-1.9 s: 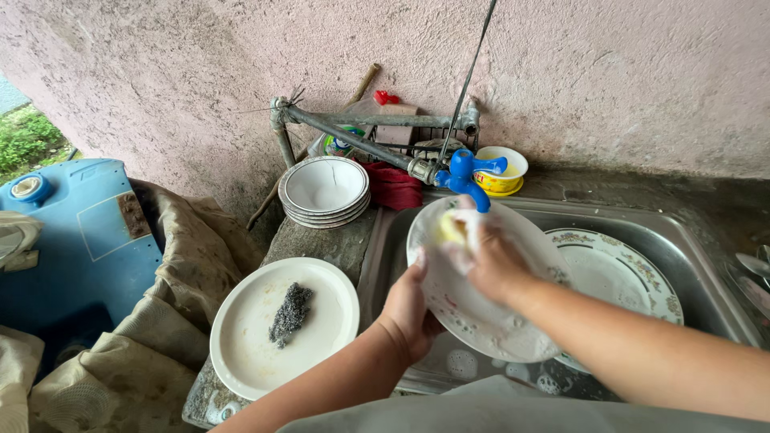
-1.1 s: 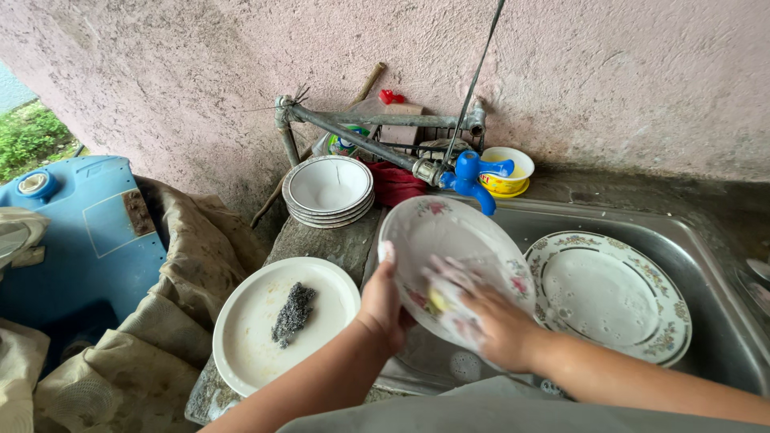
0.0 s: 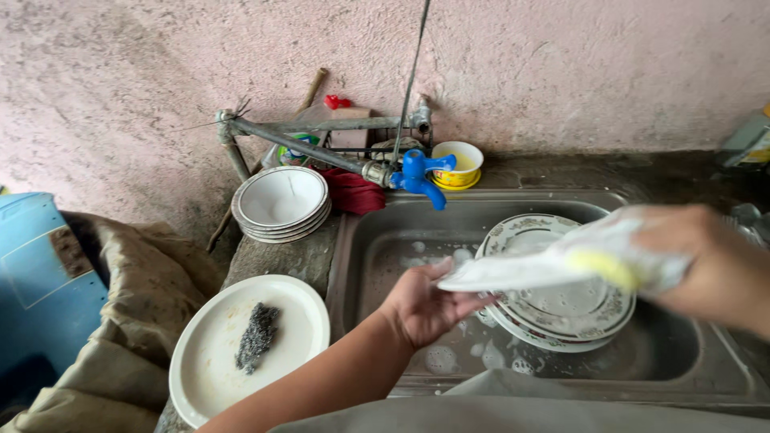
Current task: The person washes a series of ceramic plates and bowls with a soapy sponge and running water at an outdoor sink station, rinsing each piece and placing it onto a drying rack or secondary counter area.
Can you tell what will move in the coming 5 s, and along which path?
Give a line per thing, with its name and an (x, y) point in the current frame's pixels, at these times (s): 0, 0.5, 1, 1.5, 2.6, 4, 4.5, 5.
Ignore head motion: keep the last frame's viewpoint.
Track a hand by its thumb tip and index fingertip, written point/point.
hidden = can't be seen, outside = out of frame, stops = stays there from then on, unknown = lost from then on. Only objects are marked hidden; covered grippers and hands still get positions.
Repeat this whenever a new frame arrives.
white plate with pink flowers: (541, 262) (450, 270) (439, 275) (473, 276) (489, 269) (477, 282) (469, 281) (450, 265)
yellow soapy sponge: (604, 267) (450, 283) (409, 265) (536, 204) (506, 226) (412, 239) (397, 257) (481, 263)
left hand: (447, 257)/(479, 267) (390, 254)/(413, 257) (382, 260)/(405, 256) (396, 251)/(412, 273) (420, 248)/(455, 251) (431, 304)/(455, 293) (415, 284)/(458, 277) (390, 260)/(419, 269)
right hand: (614, 280)/(602, 266) (448, 298)/(439, 261) (407, 275)/(394, 250) (507, 209)/(521, 218) (491, 232)/(497, 204) (408, 245)/(394, 208) (394, 261)/(382, 253) (484, 277)/(464, 233)

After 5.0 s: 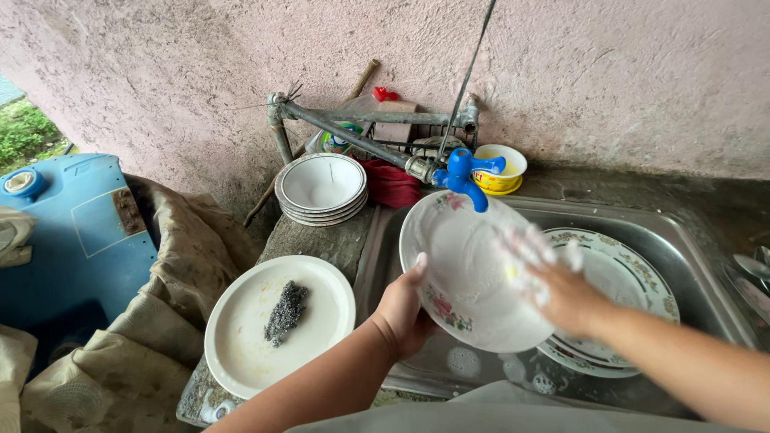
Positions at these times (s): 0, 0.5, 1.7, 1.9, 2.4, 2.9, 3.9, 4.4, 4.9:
white plate with pink flowers: (481, 271) (469, 276) (467, 262) (471, 263) (477, 267) (476, 268) (466, 275) stops
yellow soapy sponge: (515, 272) (453, 286) (492, 155) hidden hidden hidden (499, 163) stops
left hand: (420, 259)/(448, 272) (403, 262)/(437, 273) (421, 288)/(437, 280) (425, 288)/(441, 281) (426, 287)/(446, 277) (426, 288)/(445, 279) (418, 298)/(434, 290) stops
right hand: (515, 287)/(498, 241) (455, 303)/(437, 256) (506, 147)/(499, 143) (515, 143)/(492, 156) (485, 157)/(472, 165) (481, 157)/(468, 168) (417, 191)/(415, 196) (394, 204)/(391, 212) (463, 255)/(480, 270)

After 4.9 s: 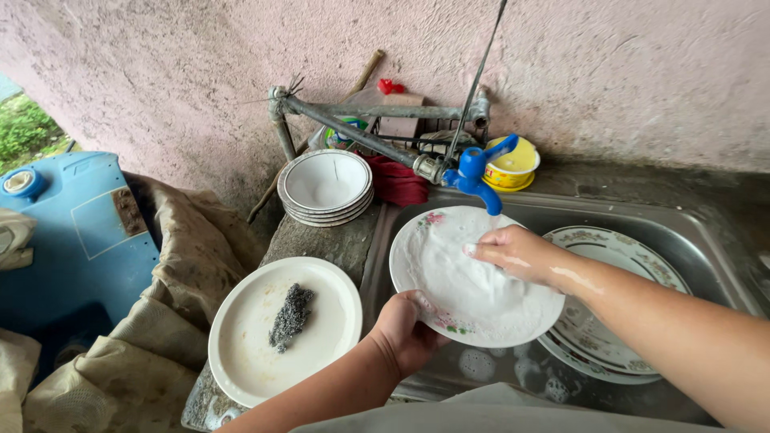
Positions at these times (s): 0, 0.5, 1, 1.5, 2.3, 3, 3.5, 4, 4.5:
white plate with pink flowers: (476, 277) (471, 269) (483, 269) (506, 272) (524, 276) (493, 285) (522, 264) (473, 259) (473, 269)
left hand: (431, 300)/(449, 289) (426, 295)/(446, 283) (436, 300)/(455, 288) (467, 313)/(477, 295) (551, 261)/(521, 218) (533, 245)/(502, 198) (469, 267)/(431, 222) (412, 249)/(445, 251) (402, 261)/(439, 260)
right hand: (473, 253)/(491, 268) (479, 227)/(480, 227) (466, 256)/(461, 213) (465, 243)/(452, 207) (592, 231)/(568, 240) (579, 252)/(548, 257) (616, 240)/(587, 247) (484, 259)/(504, 225) (445, 266)/(453, 217)

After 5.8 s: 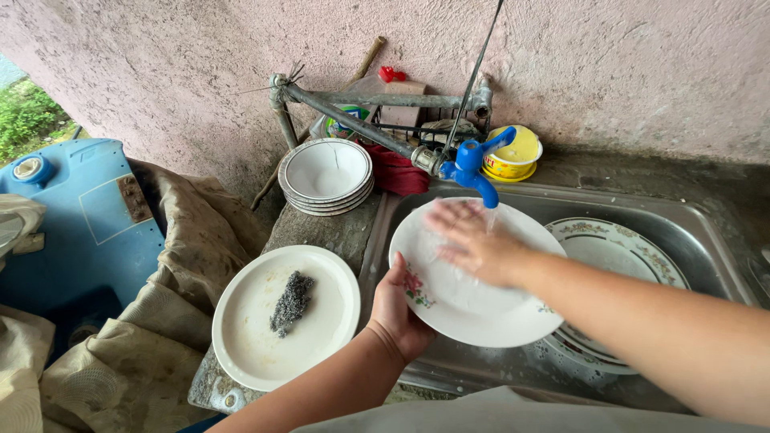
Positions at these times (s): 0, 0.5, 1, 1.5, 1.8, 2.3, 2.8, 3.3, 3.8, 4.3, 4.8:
white plate with pink flowers: (479, 272) (507, 283) (502, 272) (487, 272) (535, 249) (525, 263) (519, 257) (490, 242) (496, 250) (510, 255) (508, 245)
left hand: (398, 251)/(444, 255) (446, 263)/(418, 244) (525, 231)/(493, 186) (542, 246)/(523, 192) (526, 307)/(535, 259) (456, 226)/(486, 238) (444, 221)/(486, 231) (416, 217)/(459, 222) (418, 223)/(468, 228) (429, 221)/(481, 230) (428, 214)/(479, 222)
right hand: (438, 255)/(423, 215) (564, 228)/(541, 244) (594, 232)/(561, 241) (586, 234)/(544, 248) (641, 222)/(604, 233) (608, 241)/(591, 242) (460, 271)/(460, 222) (455, 272)/(462, 225) (481, 268)/(493, 223) (493, 251)/(508, 206) (470, 215)/(479, 174)

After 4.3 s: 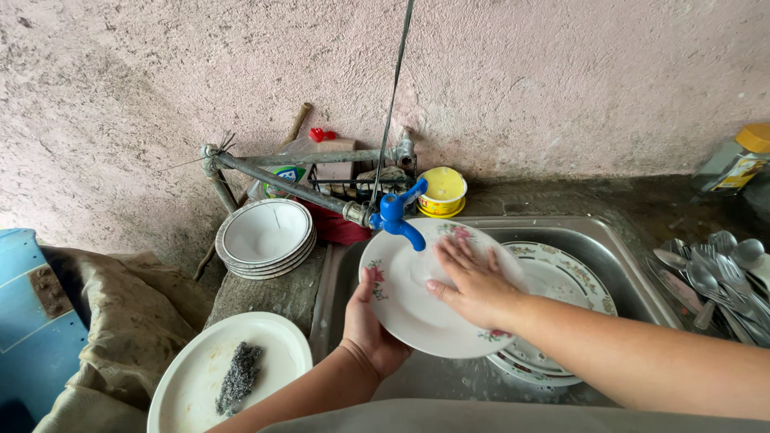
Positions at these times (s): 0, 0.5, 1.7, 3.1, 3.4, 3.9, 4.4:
white plate with pink flowers: (443, 287) (440, 279) (448, 282) (422, 302) (453, 287) (422, 302) (494, 257)
left hand: (365, 267)/(416, 268) (363, 261)/(413, 260) (399, 265)/(368, 245) (503, 307)/(494, 260) (457, 348)/(461, 288) (488, 288)/(470, 239) (437, 300)/(405, 257)
right hand: (429, 286)/(437, 241) (404, 255)/(408, 215) (499, 231)/(481, 248) (505, 260)/(481, 275) (529, 243)/(502, 259) (502, 255)/(475, 273) (539, 214)/(532, 232)

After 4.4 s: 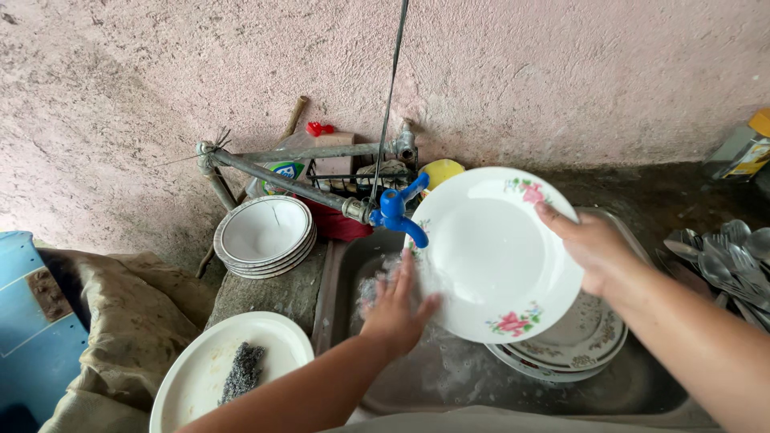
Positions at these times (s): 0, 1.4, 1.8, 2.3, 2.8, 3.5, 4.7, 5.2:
white plate with pink flowers: (496, 254) (425, 299) (431, 301) (444, 296) (439, 292) (432, 285) (480, 282) (413, 279)
left hand: (438, 300)/(404, 256) (351, 274)/(382, 272) (355, 275)/(384, 272) (374, 269)/(372, 279) (462, 227)/(423, 202) (365, 249)/(366, 247) (404, 256)/(436, 259) (341, 267)/(379, 261)
right hand: (542, 209)/(534, 227) (381, 286)/(368, 250) (377, 284)/(365, 255) (497, 239)/(480, 243) (508, 246)/(493, 244) (507, 276)/(478, 281) (485, 374)/(457, 309) (409, 292)/(415, 249)

